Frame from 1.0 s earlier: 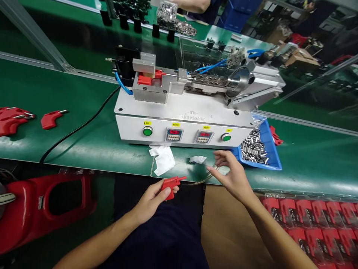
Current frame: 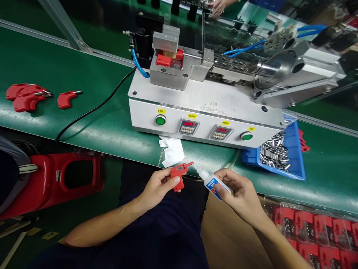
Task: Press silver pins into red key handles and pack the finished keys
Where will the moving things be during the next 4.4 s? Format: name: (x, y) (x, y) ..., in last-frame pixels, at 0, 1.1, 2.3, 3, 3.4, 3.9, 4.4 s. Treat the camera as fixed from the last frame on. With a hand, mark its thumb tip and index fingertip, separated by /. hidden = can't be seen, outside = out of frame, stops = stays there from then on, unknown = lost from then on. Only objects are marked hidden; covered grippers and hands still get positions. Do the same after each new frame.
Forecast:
red key handle: (166, 59) (166, 59) (166, 59) (166, 59) (166, 59) (166, 59) (174, 53)
red key handle: (178, 176) (176, 175) (156, 151) (162, 147) (159, 144) stops
white glue bottle: (214, 184) (211, 182) (231, 160) stops
silver pin: hidden hidden hidden (300, 115) (204, 42) (197, 48) hidden
left hand: (183, 175)/(187, 173) (180, 174)/(184, 173) (156, 151)/(155, 145) (162, 147)/(165, 143) stops
right hand: (210, 181)/(212, 184) (211, 180)/(212, 180) (270, 156)/(272, 155) (304, 110)/(290, 114) (212, 42)/(206, 47) (208, 48)/(196, 54) (184, 48)/(178, 53)

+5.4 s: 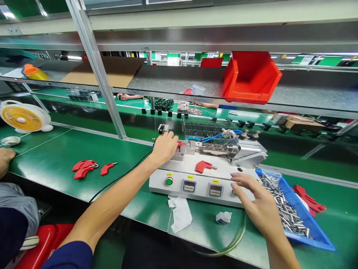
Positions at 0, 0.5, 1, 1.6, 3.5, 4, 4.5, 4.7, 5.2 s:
red key handle: (179, 144) (171, 149) stops
red key handle: hidden hidden hidden hidden (308, 208) (332, 232) (256, 209) (202, 238) (176, 230)
left hand: (176, 142)/(175, 144) (172, 153)/(174, 153) (169, 181)/(171, 180) (175, 177)/(175, 180) unknown
right hand: (233, 183)/(230, 181) (235, 190)/(233, 185) (237, 191)/(236, 190) (234, 190)/(235, 190) (297, 210)/(301, 208) (330, 235)/(332, 232) (264, 221)/(263, 229) (203, 268)/outside (215, 220)/(215, 211)

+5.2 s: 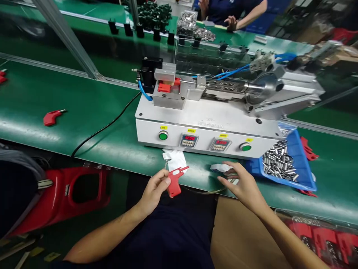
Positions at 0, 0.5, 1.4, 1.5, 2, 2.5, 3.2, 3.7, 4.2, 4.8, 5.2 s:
red key handle: (167, 86) (167, 86) (167, 86) (167, 86) (167, 86) (167, 86) (167, 86) (167, 86) (167, 86) (191, 73) (209, 113)
red key handle: (175, 182) (176, 181) (176, 182) (177, 183) (169, 181) (157, 171) (161, 170) (164, 164) (165, 165) (157, 152) (171, 74)
white glue bottle: (223, 169) (209, 188) (210, 190) (209, 190) (212, 174) stops
silver pin: hidden hidden hidden hidden hidden hidden (324, 137) (192, 70) (189, 71) hidden hidden
left hand: (171, 175)/(172, 181) (172, 178)/(173, 183) (172, 179)/(172, 184) (173, 180)/(173, 185) (166, 175)/(166, 178) (155, 167)/(153, 169) (160, 164)/(160, 169) (161, 162)/(160, 166) (161, 163)/(162, 167) (152, 148)/(157, 150) (163, 67)/(169, 64)
right hand: (218, 171)/(219, 163) (205, 186)/(208, 190) (205, 187)/(210, 194) (204, 187)/(209, 195) (207, 176)/(205, 172) (278, 157)/(271, 158) (327, 135)/(319, 135) (202, 71)/(195, 72) (193, 74)/(184, 76) (201, 65)/(195, 69) (225, 120)/(219, 116)

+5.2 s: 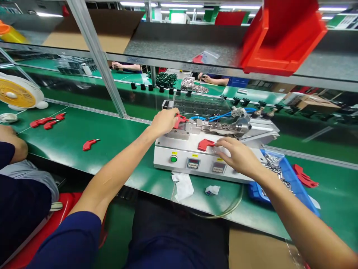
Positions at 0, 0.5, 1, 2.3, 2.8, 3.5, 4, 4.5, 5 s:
red key handle: (205, 144) (205, 144) (205, 144) hidden hidden (110, 150) stops
red key handle: (179, 120) (183, 121) (177, 127) stops
red key handle: (315, 224) (315, 224) (315, 224) (315, 224) (314, 225) (201, 228) (177, 197) (184, 204) (185, 205)
white glue bottle: (213, 191) (213, 191) (213, 191) (213, 191) (213, 191) (213, 191) (211, 190) (210, 205) (210, 205)
left hand: (175, 116)/(178, 115) (179, 122)/(177, 120) (172, 143)/(171, 144) unknown
right hand: (216, 149)/(213, 146) (223, 157)/(218, 157) (242, 170)/(238, 169) (316, 200)/(304, 195) (321, 231)/(314, 225) (210, 230)/(202, 223) (209, 190)/(211, 188) (205, 203)/(204, 204) (204, 204)/(204, 206)

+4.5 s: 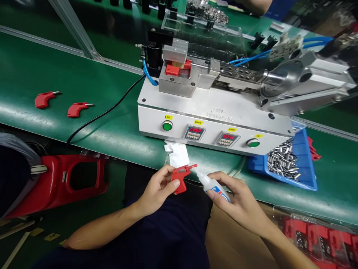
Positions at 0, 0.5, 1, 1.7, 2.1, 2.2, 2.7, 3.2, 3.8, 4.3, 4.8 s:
red key handle: (175, 69) (175, 69) (175, 69) (175, 69) (175, 69) (175, 69) (175, 69) (179, 65) (221, 103) (220, 108) (220, 108)
red key handle: (180, 179) (181, 179) (174, 175) (163, 159) (165, 160) (169, 158) (170, 151) (170, 151) (168, 62) (188, 64) (177, 73)
white glue bottle: (214, 188) (214, 187) (220, 175) (224, 166) stops
silver pin: hidden hidden hidden hidden (308, 150) (353, 131) (208, 53) hidden hidden hidden hidden
left hand: (182, 178)/(180, 177) (183, 182)/(180, 179) (175, 175)/(173, 172) (164, 160)/(161, 157) (166, 159)/(164, 158) (169, 158)/(168, 157) (170, 152)/(170, 151) (168, 153)/(169, 151) (162, 66)/(168, 46) (182, 63)/(179, 64) (171, 138)/(176, 135)
right hand: (208, 184)/(205, 184) (206, 185)/(205, 186) (214, 174)/(213, 169) (297, 163)/(286, 160) (313, 153)/(303, 149) (345, 137)/(336, 129) (218, 57)/(212, 56) (190, 61)/(184, 64) (233, 101)/(226, 101) (271, 140)/(260, 135) (262, 147)/(256, 142)

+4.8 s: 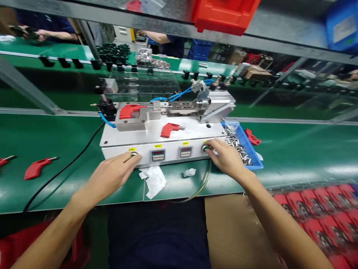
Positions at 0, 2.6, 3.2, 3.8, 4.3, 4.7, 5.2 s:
red key handle: hidden (272, 135) (169, 211) (152, 198) stops
white glue bottle: (189, 173) (189, 173) (189, 173) (184, 178) (175, 193) stops
left hand: (134, 164)/(140, 159) (118, 185)/(118, 185) (171, 209)/(171, 207) (153, 197)/(152, 195) stops
right hand: (207, 148)/(203, 145) (267, 139)/(270, 139) (193, 182)/(191, 170) (178, 181)/(180, 180) (169, 194)/(177, 200) (170, 192)/(178, 198) (170, 190)/(180, 196)

